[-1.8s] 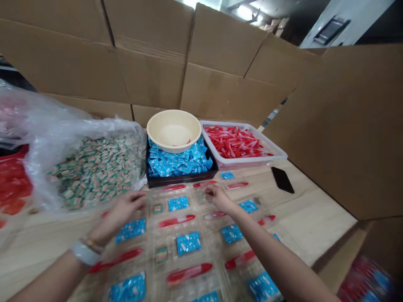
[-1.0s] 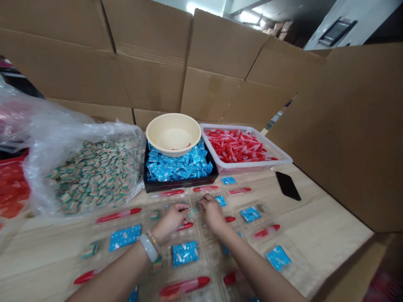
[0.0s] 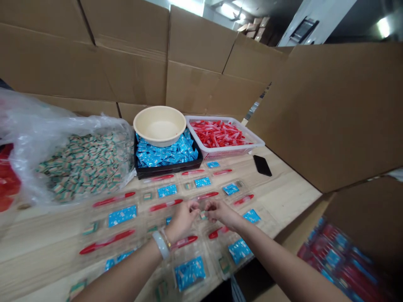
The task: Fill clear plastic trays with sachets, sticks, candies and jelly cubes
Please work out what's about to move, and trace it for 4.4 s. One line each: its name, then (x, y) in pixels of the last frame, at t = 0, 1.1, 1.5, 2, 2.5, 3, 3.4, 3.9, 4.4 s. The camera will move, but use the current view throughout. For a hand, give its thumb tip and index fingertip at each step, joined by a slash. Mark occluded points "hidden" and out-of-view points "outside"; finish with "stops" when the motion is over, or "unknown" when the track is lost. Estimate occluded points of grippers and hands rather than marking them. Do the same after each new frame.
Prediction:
left hand: (198, 211)/(201, 209) (202, 216)/(205, 221) (203, 224)/(203, 231) (202, 226)/(203, 230) (199, 224)/(199, 225) (195, 226)/(199, 224) (94, 207)/(104, 199) (56, 199)/(59, 201) (61, 199)/(66, 199)
right hand: (204, 215)/(206, 212) (211, 215)/(208, 219) (211, 214)/(207, 218) (215, 213)/(216, 217) (210, 217)/(208, 221) (205, 216)/(202, 219) (204, 214)/(205, 217) (93, 177)/(87, 182) (80, 193)/(77, 196)

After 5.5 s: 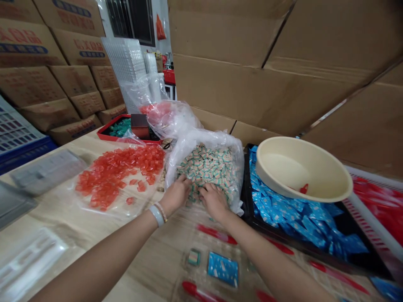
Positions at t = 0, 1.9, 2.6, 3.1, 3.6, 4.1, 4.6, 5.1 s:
left hand: (190, 190)/(193, 189) (208, 208)/(211, 202) (190, 210)/(187, 217) (191, 198)/(190, 203) (192, 197)/(192, 198) (195, 203)/(197, 203) (198, 208)/(202, 210) unknown
right hand: (201, 198)/(197, 192) (214, 190)/(209, 189) (225, 213)/(222, 218) (219, 210)/(217, 215) (204, 203)/(201, 199) (205, 205)/(199, 203) (205, 209)/(198, 208) (207, 208)/(198, 204)

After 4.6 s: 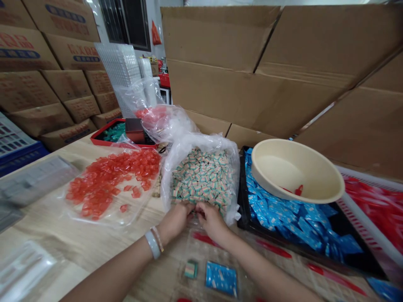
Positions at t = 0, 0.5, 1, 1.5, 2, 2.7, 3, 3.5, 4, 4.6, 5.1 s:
right hand: (201, 214)/(194, 214) (204, 214)/(194, 210) (205, 207)/(199, 208) (204, 214)/(201, 215) (205, 218)/(199, 220) (202, 204)/(199, 206) (200, 205)/(197, 205) (200, 210)/(194, 208) (202, 208)/(197, 209) (199, 200)/(193, 198) (199, 204)/(195, 203)

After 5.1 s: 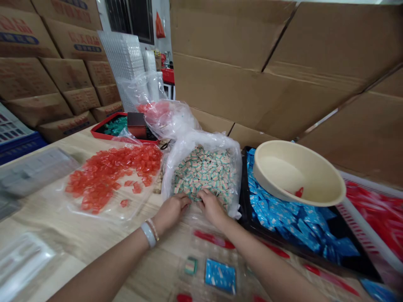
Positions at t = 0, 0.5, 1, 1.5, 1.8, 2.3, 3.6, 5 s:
left hand: (189, 205)/(194, 207) (192, 211)/(195, 214) (191, 197)/(196, 199) (193, 194)/(197, 196) (187, 205)/(191, 209) (193, 207)/(197, 211) (253, 233)/(243, 229) outside
right hand: (201, 202)/(196, 201) (200, 210)/(194, 208) (201, 211)/(196, 210) (206, 204)/(199, 205) (203, 203)/(196, 207) (199, 210)/(195, 211) outside outside

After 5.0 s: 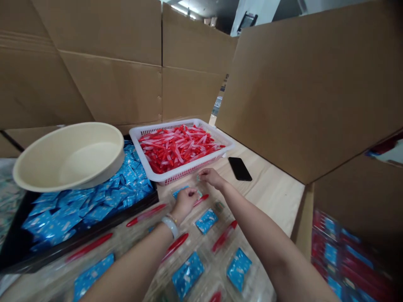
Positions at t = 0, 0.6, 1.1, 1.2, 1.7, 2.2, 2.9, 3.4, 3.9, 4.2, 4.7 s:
green and white wrapped candy: (198, 177) (195, 181) (196, 183) stops
green and white wrapped candy: hidden hidden (198, 196) (198, 195) (221, 204) (252, 222) (252, 241) (251, 240) (250, 237) stops
left hand: (200, 194)/(200, 194) (199, 196)/(200, 195) (199, 196)/(199, 193) (199, 194)/(200, 192) (225, 199)/(223, 199) (245, 227)/(243, 223) (258, 269)/(260, 270) (258, 268)/(259, 269) (257, 266)/(260, 267) stops
right hand: (200, 178)/(198, 178) (198, 183)/(194, 184) (198, 184)/(195, 185) (199, 184)/(197, 186) (223, 204)/(224, 201) (255, 225)/(255, 220) (259, 241)/(254, 242) (258, 239)/(255, 240) (257, 240)/(253, 237) (254, 236)/(253, 239) (256, 237)/(255, 239)

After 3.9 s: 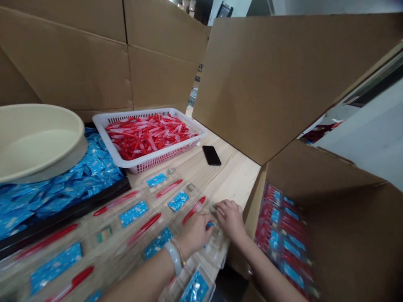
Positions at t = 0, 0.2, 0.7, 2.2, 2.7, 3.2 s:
green and white wrapped candy: (213, 209) (213, 210) (212, 208) outside hidden hidden

